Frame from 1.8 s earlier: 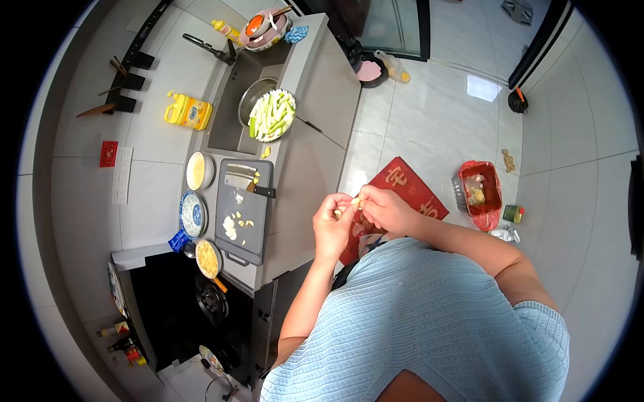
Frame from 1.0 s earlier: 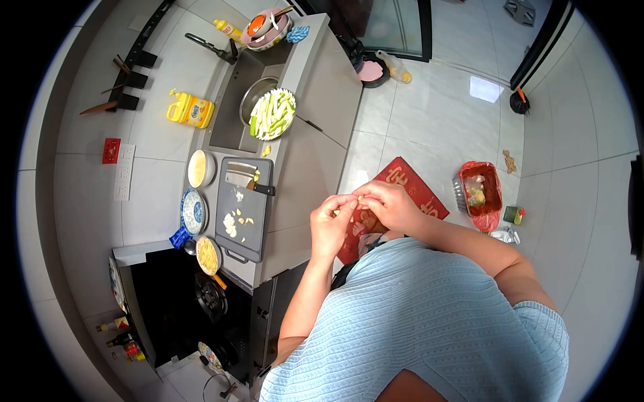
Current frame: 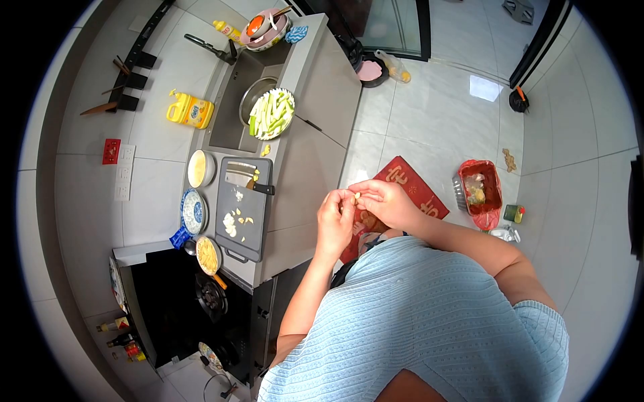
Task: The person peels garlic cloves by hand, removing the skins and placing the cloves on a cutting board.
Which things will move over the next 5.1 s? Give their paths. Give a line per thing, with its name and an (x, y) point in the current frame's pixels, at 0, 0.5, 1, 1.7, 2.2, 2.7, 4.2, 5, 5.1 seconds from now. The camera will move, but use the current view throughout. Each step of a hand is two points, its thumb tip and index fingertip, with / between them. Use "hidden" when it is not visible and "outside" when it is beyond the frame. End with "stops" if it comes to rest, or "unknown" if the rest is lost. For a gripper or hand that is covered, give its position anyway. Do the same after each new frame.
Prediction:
right hand: (359, 199)/(351, 189) (363, 194)/(353, 191) (363, 195)/(357, 183) (365, 199)/(360, 202) (364, 201)/(360, 205) (365, 201)/(361, 204) (363, 201)/(360, 205) (365, 198)/(365, 199) (365, 197)/(363, 198)

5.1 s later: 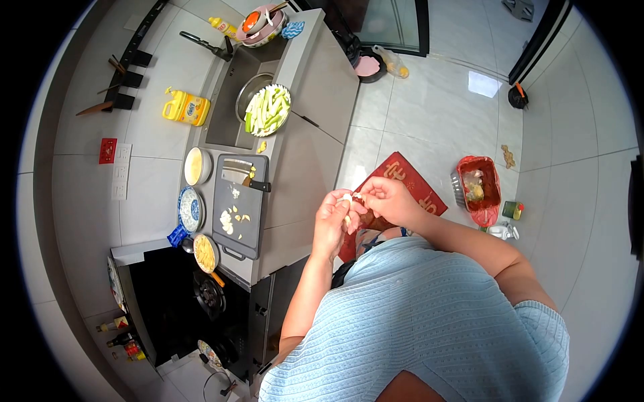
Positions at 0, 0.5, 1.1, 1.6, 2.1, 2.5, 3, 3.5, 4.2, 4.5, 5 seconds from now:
small pale garlic clove: (348, 198) (354, 198) (354, 192) (359, 193) (355, 196) (356, 198) (353, 193) (344, 197) (357, 196) (357, 196) (305, 214)
left hand: (348, 198)/(352, 194) (353, 201)/(354, 196) (353, 195)/(357, 189) (359, 197)/(361, 191) (359, 200)/(359, 193) (357, 199)/(356, 194) (356, 196)/(355, 192) (337, 195)/(343, 192) (352, 195)/(359, 192) (352, 194)/(360, 190) (303, 202)/(308, 202)
right hand: (363, 196)/(361, 197) (360, 195)/(360, 197) (364, 192)/(360, 191) (363, 193)/(362, 196) (361, 195)/(359, 197) (360, 194)/(358, 198) (365, 192)/(364, 195) (448, 155)/(442, 156) (365, 198)/(363, 197) (374, 187)/(373, 188) (503, 166)/(506, 166)

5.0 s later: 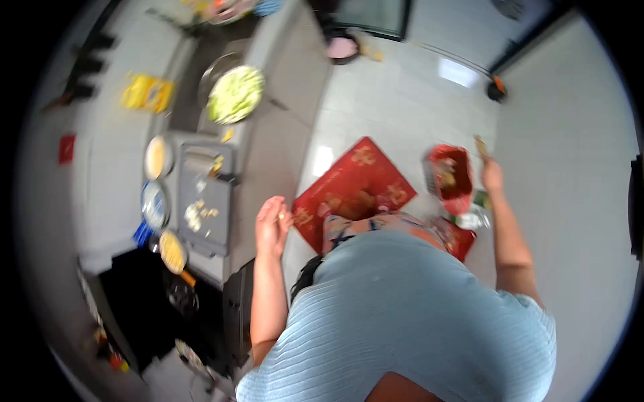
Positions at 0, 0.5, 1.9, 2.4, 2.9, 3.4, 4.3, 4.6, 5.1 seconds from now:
small pale garlic clove: (281, 214) (205, 235) hidden hidden hidden hidden hidden hidden hidden
small pale garlic clove: hidden hidden (301, 176) (371, 161) (375, 152) (378, 158) (382, 163) (383, 165) (385, 172)
left hand: (277, 201)/(283, 200) (214, 230)/(215, 229) (293, 179)/(291, 176) (364, 163)/(361, 162) (372, 156)/(370, 155) (372, 160)/(370, 160) (379, 171)/(378, 166) (380, 170)/(380, 167) (384, 178)/(382, 178)
right hand: (484, 162)/(485, 162) (505, 172)/(507, 169) (307, 178)/(300, 177) (374, 164)/(370, 170) (382, 150)/(373, 155) (385, 162)/(377, 163) (390, 160)/(382, 160) (389, 161)/(383, 161) (388, 165)/(384, 169)

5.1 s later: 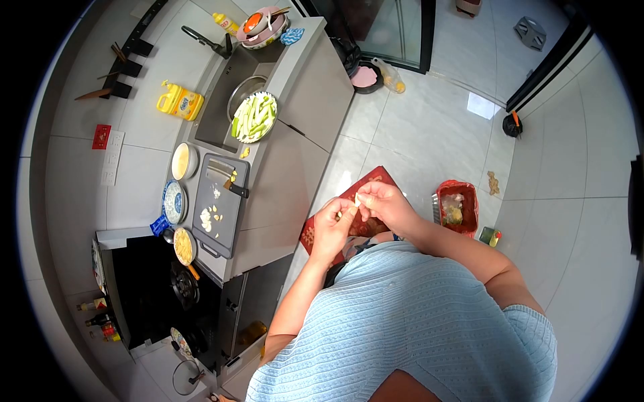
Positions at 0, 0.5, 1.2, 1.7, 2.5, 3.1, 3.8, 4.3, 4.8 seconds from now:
cleaver with black handle: (225, 177) (225, 177) (225, 177) (225, 177) (225, 177) (225, 177) (223, 175) (239, 179) (292, 230)
small pale garlic clove: (357, 202) (353, 203) (358, 196) (358, 197) (341, 199) (262, 220) (207, 234) (215, 206) (313, 189)
left hand: (355, 208)/(354, 208) (342, 199)/(342, 201) (352, 197)/(354, 190) (358, 198)/(353, 196) (344, 202)/(342, 197) (249, 224)/(250, 220) (203, 237)/(205, 231) (214, 208)/(214, 206) (310, 194)/(316, 193)
right hand: (360, 196)/(357, 200) (359, 199)/(352, 202) (361, 196)/(354, 185) (364, 190)/(357, 188) (443, 176)/(440, 165) (466, 188)/(470, 188) (231, 194)/(225, 182) (232, 201)/(218, 184) (321, 225)/(311, 207)

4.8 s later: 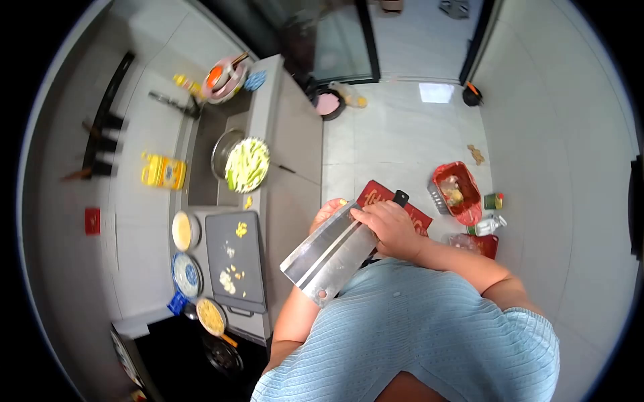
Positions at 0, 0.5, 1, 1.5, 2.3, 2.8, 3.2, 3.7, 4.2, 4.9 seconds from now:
cleaver with black handle: (335, 249) (446, 213) (482, 205) (499, 205) (526, 179) (394, 165) (288, 206) (241, 228) (219, 234) (208, 247)
small pale garlic clove: (343, 202) (473, 172) (506, 172) (510, 180) (517, 193) (377, 224) hidden hidden hidden hidden
left hand: (342, 207)/(347, 205) (461, 173)/(465, 176) (493, 173)/(495, 174) (511, 183)/(512, 185) (503, 184)/(508, 187) (382, 210)/(391, 195) (271, 273)/(272, 264) (236, 291)/(233, 288) (229, 278)/(225, 275) (228, 285)/(224, 283)
right hand: (368, 227)/(356, 212) (485, 204)/(484, 186) (514, 204)/(516, 187) (524, 213)/(530, 195) (514, 202)/(516, 196) (390, 210)/(394, 197) (301, 242)/(301, 238) (260, 254)/(260, 252) (252, 245)/(235, 235) (230, 264)/(224, 259)

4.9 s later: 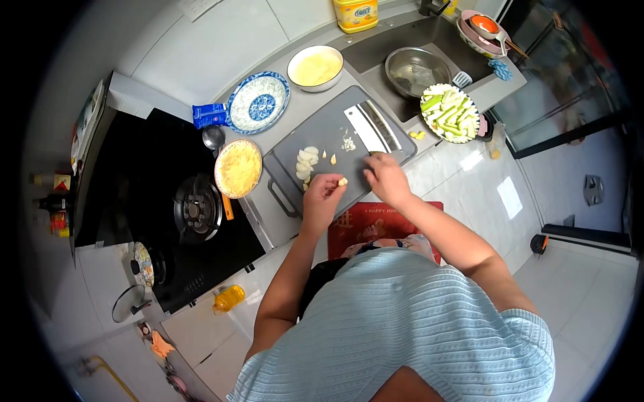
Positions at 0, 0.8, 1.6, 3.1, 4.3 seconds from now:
plump yellowish garlic clove: (343, 182) (381, 193) (394, 195) (390, 199) (390, 200)
left hand: (341, 186)/(339, 179) (380, 197)/(384, 189) (391, 197)/(397, 188) (384, 195)/(388, 193) (390, 206)/(388, 196)
right hand: (368, 171)/(367, 158) (391, 197)/(386, 192) (402, 198)/(399, 194) (396, 205)/(393, 206) (400, 202)/(399, 201)

